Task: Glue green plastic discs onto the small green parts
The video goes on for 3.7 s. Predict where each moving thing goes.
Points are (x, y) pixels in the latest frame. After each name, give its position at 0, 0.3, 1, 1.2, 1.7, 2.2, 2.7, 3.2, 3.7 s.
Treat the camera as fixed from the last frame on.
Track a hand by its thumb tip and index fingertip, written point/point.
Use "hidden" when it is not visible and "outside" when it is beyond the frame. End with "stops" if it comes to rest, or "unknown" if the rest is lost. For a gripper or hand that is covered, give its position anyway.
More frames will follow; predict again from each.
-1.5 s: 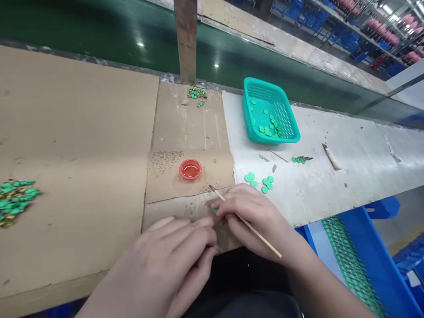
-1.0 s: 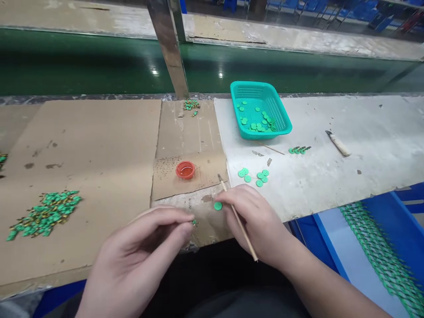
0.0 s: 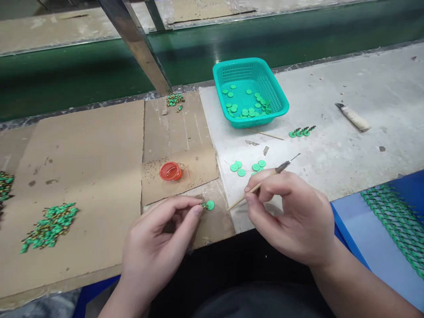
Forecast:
wooden glue applicator stick: (262, 184) (256, 182) (260, 185) (262, 191) (268, 210) hidden hidden hidden (291, 215)
small green and gold figure: (204, 206) (206, 205) (200, 204) (185, 212) (140, 269) outside outside outside (165, 92)
left hand: (198, 207)/(200, 207) (201, 206)/(202, 207) (199, 201)/(193, 205) (183, 205)/(178, 209) (117, 281)/(138, 276) unknown
right hand: (252, 197)/(259, 211) (250, 198)/(267, 218) (253, 199)/(264, 213) (253, 203)/(266, 216) (254, 220)/(241, 231) unknown

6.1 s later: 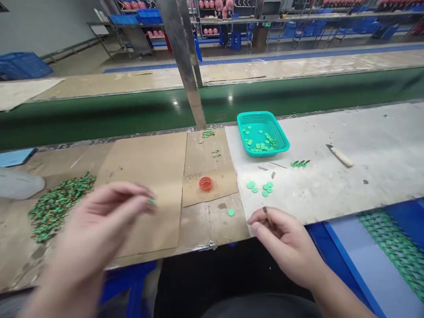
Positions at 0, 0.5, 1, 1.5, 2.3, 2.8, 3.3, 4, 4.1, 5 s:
wooden glue applicator stick: (269, 219) (251, 218) (255, 207) (268, 193) (277, 193) (279, 195) (263, 183) (244, 178) (246, 177) (253, 174)
small green and gold figure: (152, 202) (228, 230) (223, 224) (230, 209) (233, 209) (235, 209) (238, 211) hidden hidden (239, 208)
left hand: (147, 193)/(136, 193) (224, 228)/(216, 222) (223, 219)/(222, 219) (227, 211)/(232, 208) (230, 210)/(235, 207) (231, 213)/(236, 210) (232, 212)/(235, 208) (232, 211)/(235, 209) (231, 212)/(235, 209) (231, 212)/(238, 206)
right hand: (253, 223)/(249, 233) (230, 238)/(234, 243) (244, 215)/(237, 233) (253, 202)/(248, 205) (255, 202)/(252, 206) (256, 205)/(249, 208) (243, 208)/(240, 210) (239, 206)/(246, 212) (238, 206)/(245, 212) (242, 202)/(243, 208)

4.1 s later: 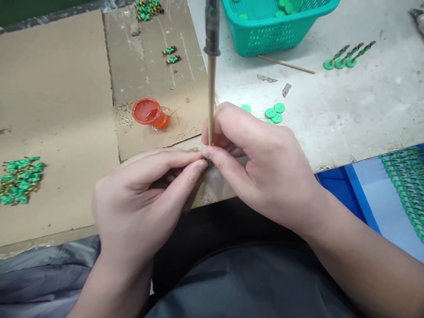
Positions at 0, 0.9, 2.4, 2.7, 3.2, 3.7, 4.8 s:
wooden glue applicator stick: (212, 71) (234, 65) (248, 93) (242, 100) (228, 96) (231, 85) (364, 124)
green plastic disc: (207, 162) (207, 162) (207, 162) (207, 162) (207, 162) (207, 162) (206, 212)
small green and gold figure: hidden (207, 156) hidden hidden hidden (207, 156) (190, 203)
right hand: (206, 149)/(218, 161) (212, 141)/(215, 153) (211, 146)/(216, 164) (209, 151)/(203, 161) (207, 147)/(209, 165) (209, 138)/(216, 162) (305, 142)/(291, 161)

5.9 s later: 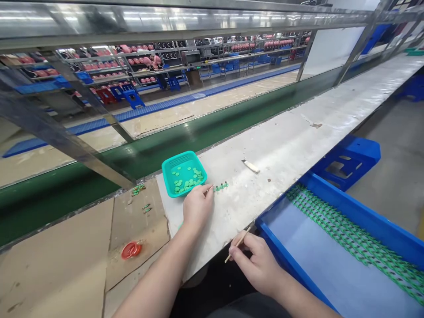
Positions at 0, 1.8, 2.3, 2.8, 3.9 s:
wooden glue applicator stick: (238, 244) hidden (201, 244) (188, 247) (172, 259)
left hand: (216, 187)/(211, 186) outside unknown

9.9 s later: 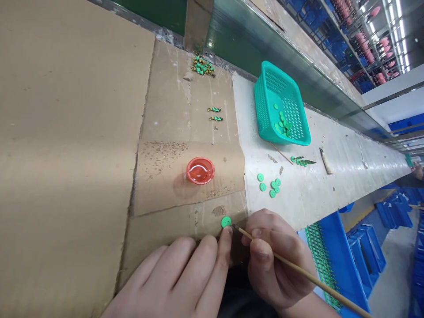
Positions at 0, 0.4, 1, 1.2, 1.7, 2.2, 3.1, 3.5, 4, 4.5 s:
wooden glue applicator stick: (301, 271) (341, 261) (260, 235) (260, 244) (313, 219) (296, 269) (298, 285) (329, 208) (319, 205) (319, 208)
small green and gold figure: hidden hidden hidden (207, 281) (232, 250) (278, 279) (268, 293) (233, 228) (236, 227) (238, 226)
right hand: (262, 241)/(250, 244) (290, 235)/(280, 235) (239, 228)/(235, 240) (238, 234)/(238, 242) (309, 227)/(299, 223) (276, 278)/(282, 299) (282, 269)/(284, 305) (319, 216)/(320, 212) (306, 212)/(314, 212) (305, 220)/(316, 216)

